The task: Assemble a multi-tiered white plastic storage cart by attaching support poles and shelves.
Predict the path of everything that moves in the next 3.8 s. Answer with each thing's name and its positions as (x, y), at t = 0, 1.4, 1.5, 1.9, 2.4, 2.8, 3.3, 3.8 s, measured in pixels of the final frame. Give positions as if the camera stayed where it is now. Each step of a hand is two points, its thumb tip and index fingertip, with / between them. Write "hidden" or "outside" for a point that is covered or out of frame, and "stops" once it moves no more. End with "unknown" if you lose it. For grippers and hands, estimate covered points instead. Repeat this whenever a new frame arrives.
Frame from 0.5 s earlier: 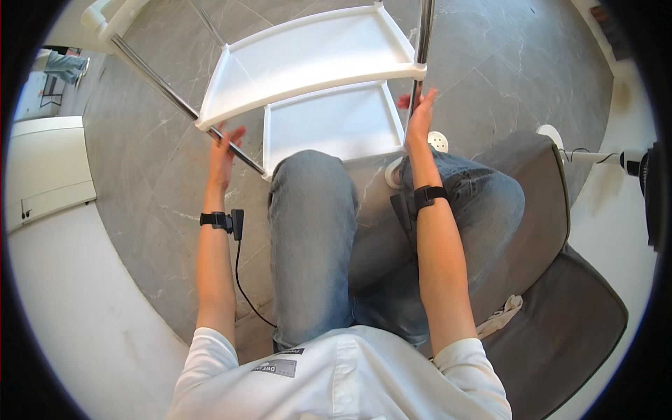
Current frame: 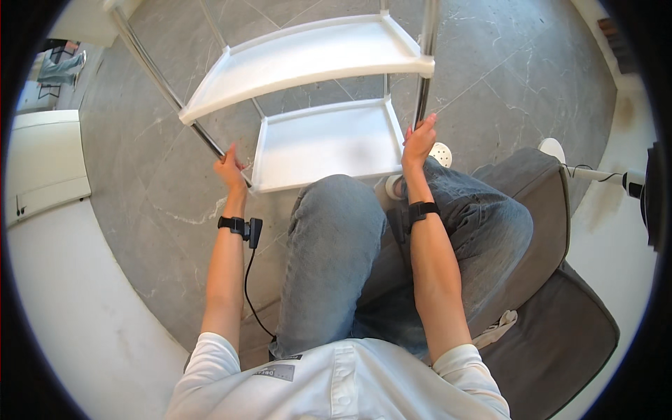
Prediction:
white three-tier storage cart: (313, 68) (305, 98) (306, 98) (303, 95) (293, 104) (291, 84) (287, 46) (352, 80)
left hand: (232, 145)/(234, 163) (207, 185)/(227, 181) (218, 193)/(237, 187) (228, 192)/(235, 188) (109, 157)/(131, 120) (128, 111)/(135, 89) (142, 128)/(158, 115) (115, 119)/(136, 93)
right hand: (433, 115)/(410, 132) (412, 123)/(408, 147) (415, 137)/(398, 162) (425, 142)/(400, 167) (503, 59)/(442, 57) outside/(451, 12) (470, 76)/(437, 71) (602, 147)/(539, 95)

